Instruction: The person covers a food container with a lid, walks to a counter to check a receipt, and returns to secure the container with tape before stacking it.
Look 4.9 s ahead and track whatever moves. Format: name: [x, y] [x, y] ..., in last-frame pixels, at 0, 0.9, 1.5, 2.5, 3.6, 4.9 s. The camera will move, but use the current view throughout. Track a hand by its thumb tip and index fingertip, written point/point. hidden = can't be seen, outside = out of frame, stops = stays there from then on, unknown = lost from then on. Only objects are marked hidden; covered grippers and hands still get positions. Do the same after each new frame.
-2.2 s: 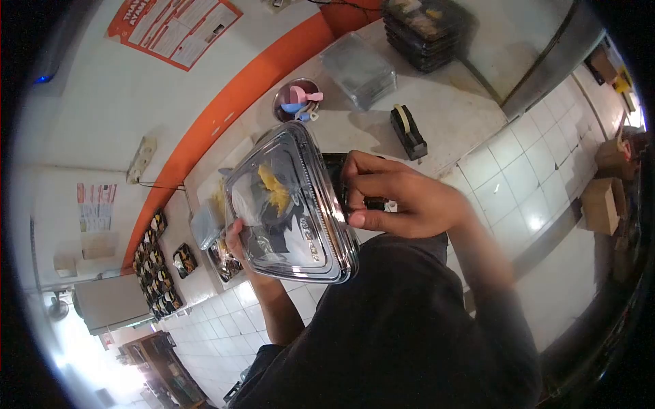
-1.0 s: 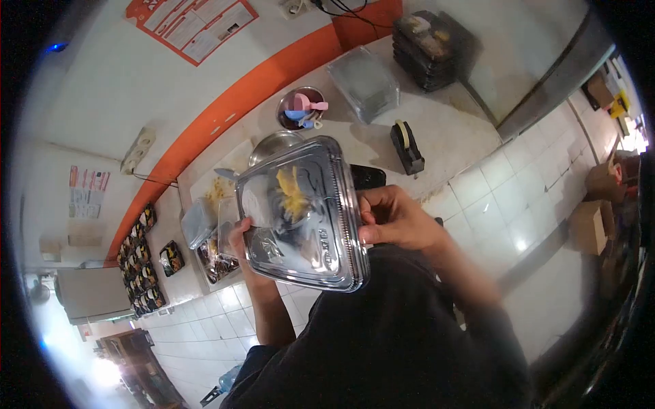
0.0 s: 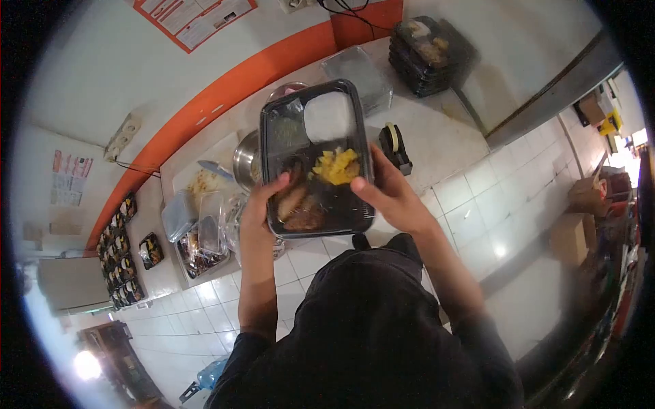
black meal box with clear lid: [315, 164] [278, 158] [278, 160] [294, 168] [286, 169] [291, 187]
left hand: [277, 171]/[289, 164] [245, 170]/[253, 165] [233, 173]/[249, 158] [259, 179]/[267, 165] [253, 174]/[256, 161] [254, 199]/[268, 172]
right hand: [360, 173]/[359, 141] [410, 159]/[407, 160] [412, 173]/[417, 173] [361, 189]/[377, 187] [364, 193]/[375, 190] [401, 150]/[403, 149]

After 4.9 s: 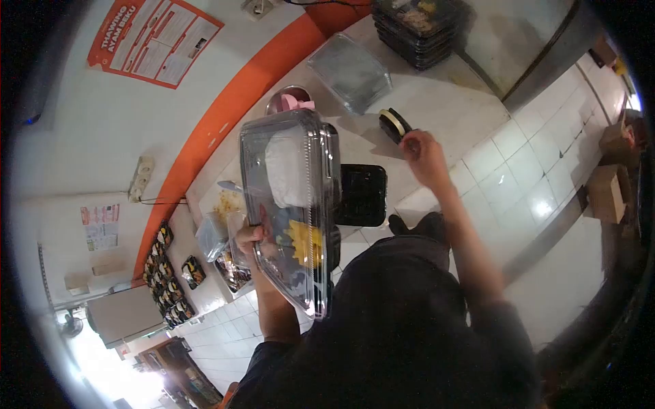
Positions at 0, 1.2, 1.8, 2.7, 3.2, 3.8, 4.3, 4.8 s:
black meal box with clear lid: [290, 210] [318, 211] [314, 218] [304, 227] [307, 234] [346, 227] [388, 196] [448, 129]
strip of clear tape: hidden [423, 160] [364, 201] [345, 214] [363, 197] [407, 168] [440, 145] [497, 67]
left hand: [256, 230]/[265, 199] [274, 240]/[278, 209] [276, 240]/[284, 210] [265, 240]/[278, 200] [274, 255]/[274, 219] [312, 245]/[312, 220] [344, 219]/[353, 196] [381, 168]/[398, 140]
right hand: [402, 143]/[406, 140] [427, 160]/[430, 162] [365, 207]/[379, 198] [346, 212]/[376, 195] [371, 194]/[367, 173] [410, 173]/[390, 159] [448, 140]/[429, 121] [515, 57]/[484, 65]

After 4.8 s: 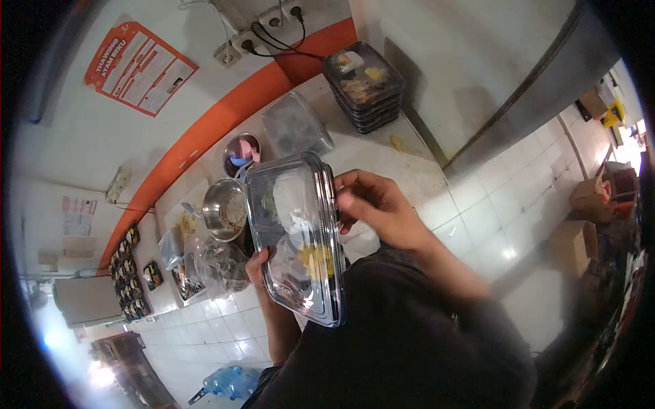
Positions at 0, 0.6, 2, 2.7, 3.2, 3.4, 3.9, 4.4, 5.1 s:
black meal box with clear lid: [295, 235] [290, 223] [249, 237] [227, 251] [220, 244] [217, 241] [207, 253] [266, 234] [253, 235]
strip of clear tape: [332, 196] [332, 169] hidden hidden hidden hidden hidden hidden hidden
left hand: [256, 248]/[280, 225] [257, 243]/[280, 213] [219, 259]/[230, 248] [201, 265]/[209, 256] [193, 256]/[201, 247] [189, 258]/[199, 250] [180, 263]/[191, 241] [226, 258]/[235, 250] [218, 273]/[219, 253]
right hand: [349, 189]/[328, 190] [360, 157]/[343, 150] [356, 175]/[360, 172] [331, 202]/[339, 203] [338, 222]/[339, 220] [344, 220]/[348, 220] [200, 241]/[206, 236] [203, 238]/[219, 233] [218, 218]/[240, 206]

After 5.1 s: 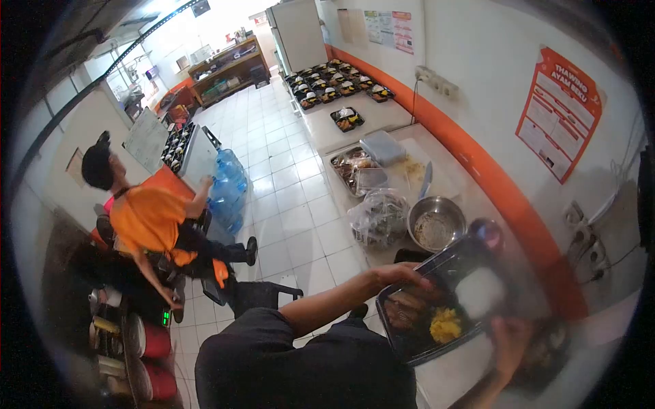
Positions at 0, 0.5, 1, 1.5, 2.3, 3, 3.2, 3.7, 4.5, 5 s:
black meal box with clear lid: [447, 300] [458, 307] [468, 307] [471, 302] [554, 341] [549, 350] [549, 343] stops
left hand: [427, 281]/[441, 276] [419, 276]/[431, 282] [439, 277]/[460, 273] [447, 270]/[467, 264] [556, 328]/[554, 327] [554, 340]/[548, 333] [551, 327]/[550, 319] [438, 296]/[439, 297] [302, 197]/[306, 199] [331, 160]/[332, 159]
right hand: [497, 314]/[500, 328] [512, 328]/[512, 328] [514, 328]/[516, 338] [507, 323]/[514, 323] [493, 399]/[493, 396] [470, 389]/[466, 392] [463, 371]/[462, 373] [453, 307]/[452, 311] [313, 207]/[316, 201] [401, 180]/[404, 183]

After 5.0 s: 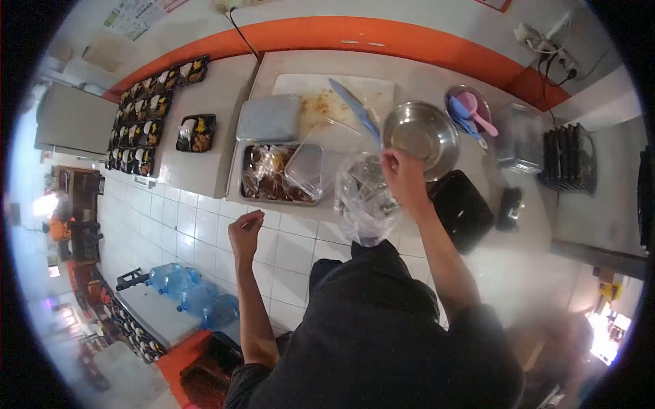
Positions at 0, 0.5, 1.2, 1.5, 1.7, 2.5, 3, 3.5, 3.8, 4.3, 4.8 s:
clear plastic lid: [315, 166] [322, 149] [279, 139] [261, 134] [256, 124] [185, 115] [153, 140] [188, 128] [198, 133] [199, 133] [215, 152]
clear plastic lid: [315, 166] [314, 145] [262, 134] [243, 132] [244, 123] [262, 98] [265, 121] stops
left hand: [260, 215]/[259, 212] [219, 185]/[218, 187] [257, 117]/[263, 109] [213, 169]/[219, 128] [219, 165]/[216, 122] [150, 146]/[145, 141] [128, 152]/[126, 152] [160, 122]/[163, 116] [173, 123]/[173, 117] [173, 125]/[174, 117] [192, 108]/[193, 101]
right hand: [384, 157]/[386, 155] [350, 123]/[351, 122] [310, 156]/[311, 154] [248, 146]/[261, 146] [216, 142]/[232, 124] [289, 110]/[285, 99] [270, 117]/[280, 113] [190, 131]/[195, 129] [195, 145]/[202, 147] [204, 134]/[214, 126] [212, 149]/[223, 144]

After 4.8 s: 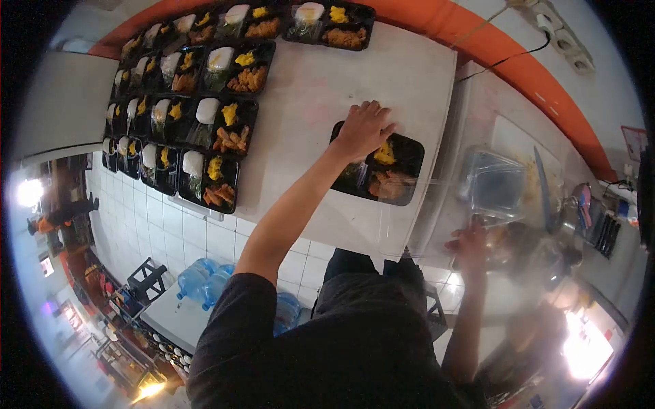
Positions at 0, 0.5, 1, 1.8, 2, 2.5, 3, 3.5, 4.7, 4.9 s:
black meal tray with rice and chicken: [376, 164] [376, 164] [376, 164] [376, 164] [376, 164] [378, 161] [377, 161] [373, 164] [371, 195] [369, 196]
clear plastic lid: [425, 212] [431, 212] [434, 216] [377, 161] [379, 158] [381, 157] [380, 157] [376, 160] [378, 190] [375, 192]
left hand: [392, 123]/[387, 107] [388, 123]/[383, 112] [387, 112]/[384, 115] [338, 150]/[333, 138] [342, 139]/[334, 121] [359, 131]/[347, 109] [360, 130]/[361, 115] [356, 113]/[356, 117] [373, 143]/[373, 137] [370, 145]/[371, 139]
right hand: [462, 232]/[466, 220] [467, 238]/[472, 226] [466, 240]/[470, 226] [414, 185]/[427, 169] [417, 180]/[428, 162] [420, 148]/[427, 135] [414, 127]/[416, 129] [378, 117]/[387, 124] [419, 162]/[418, 163] [416, 165]/[414, 166]

